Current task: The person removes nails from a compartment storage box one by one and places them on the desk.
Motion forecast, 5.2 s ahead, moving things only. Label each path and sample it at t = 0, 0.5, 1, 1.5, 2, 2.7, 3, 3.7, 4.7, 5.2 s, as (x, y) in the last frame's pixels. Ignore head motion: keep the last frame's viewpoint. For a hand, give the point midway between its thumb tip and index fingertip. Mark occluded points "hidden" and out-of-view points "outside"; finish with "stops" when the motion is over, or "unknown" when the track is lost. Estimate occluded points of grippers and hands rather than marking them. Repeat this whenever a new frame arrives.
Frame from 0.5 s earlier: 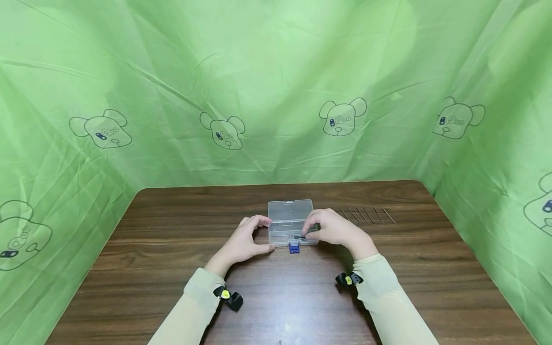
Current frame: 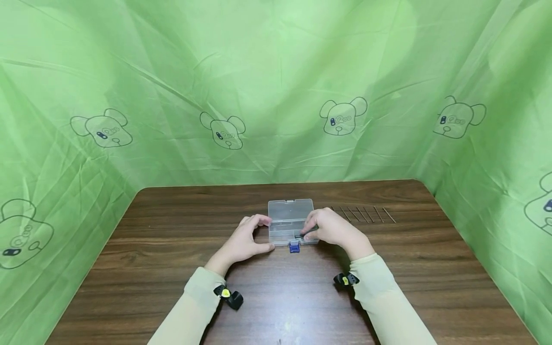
thin metal nail: hidden hidden hidden hidden hidden (305, 237) (305, 237) (303, 230) (327, 212) (356, 218)
right hand: (301, 238) (303, 239) (304, 240) (305, 240) (305, 240) (305, 240) (305, 241) (302, 232) (329, 216) (357, 221)

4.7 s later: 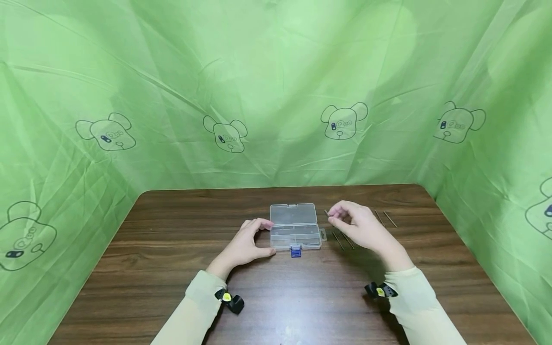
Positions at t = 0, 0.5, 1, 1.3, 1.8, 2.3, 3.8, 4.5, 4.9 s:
thin metal nail: (329, 216) (357, 222) (365, 231) (367, 236) (367, 238) (367, 239) hidden hidden hidden
right hand: (330, 219) (358, 225) (367, 235) (369, 238) (368, 240) (367, 241) (316, 232) (305, 242) (305, 244)

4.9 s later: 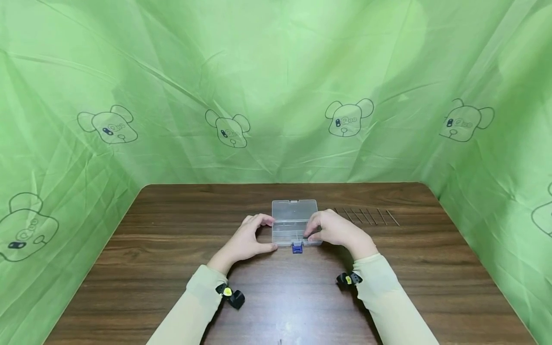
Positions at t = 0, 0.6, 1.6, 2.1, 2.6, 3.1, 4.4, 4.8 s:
thin metal nail: hidden (307, 237) (306, 235) (307, 236) (308, 237) (313, 232) (371, 214) (379, 228)
right hand: (306, 240) (308, 241) (307, 239) (307, 241) (308, 241) (313, 234) (371, 217) (381, 230)

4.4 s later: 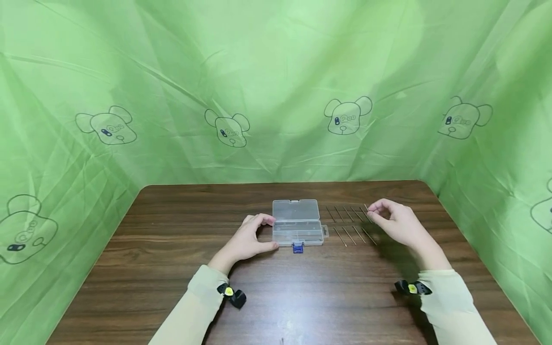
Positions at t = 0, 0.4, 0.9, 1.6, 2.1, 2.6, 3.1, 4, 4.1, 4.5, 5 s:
thin metal nail: (368, 210) (377, 224) (375, 231) (377, 235) stops
right hand: (369, 213) (379, 227) (377, 233) (377, 235) (381, 226) (359, 225) (325, 219) (310, 233) (309, 235) (306, 240) (307, 240)

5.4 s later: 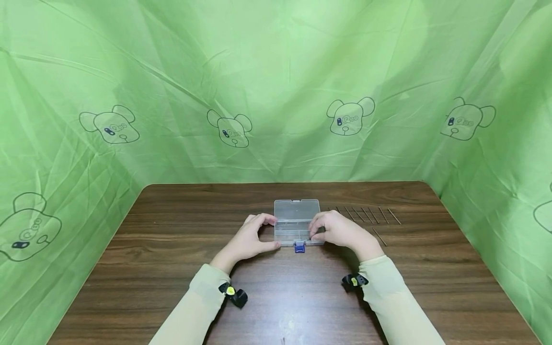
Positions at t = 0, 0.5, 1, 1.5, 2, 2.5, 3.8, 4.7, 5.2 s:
thin metal nail: hidden hidden hidden (311, 237) (310, 233) (313, 227) (347, 209) (386, 227) (388, 233)
right hand: (310, 241) (313, 242) (313, 242) (312, 241) (311, 238) (313, 229) (348, 213) (387, 231) (389, 237)

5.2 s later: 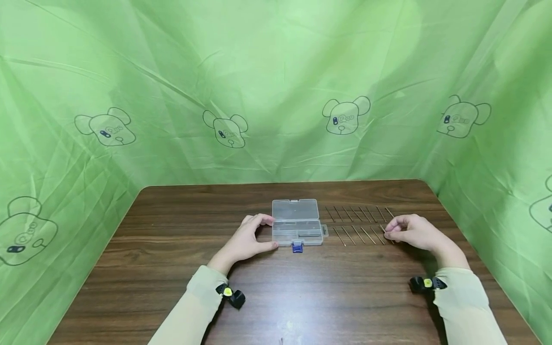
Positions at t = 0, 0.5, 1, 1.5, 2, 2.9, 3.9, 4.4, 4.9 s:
right hand: (386, 235) (386, 236) (386, 235) (384, 225) (359, 220) (325, 229) (307, 238) stops

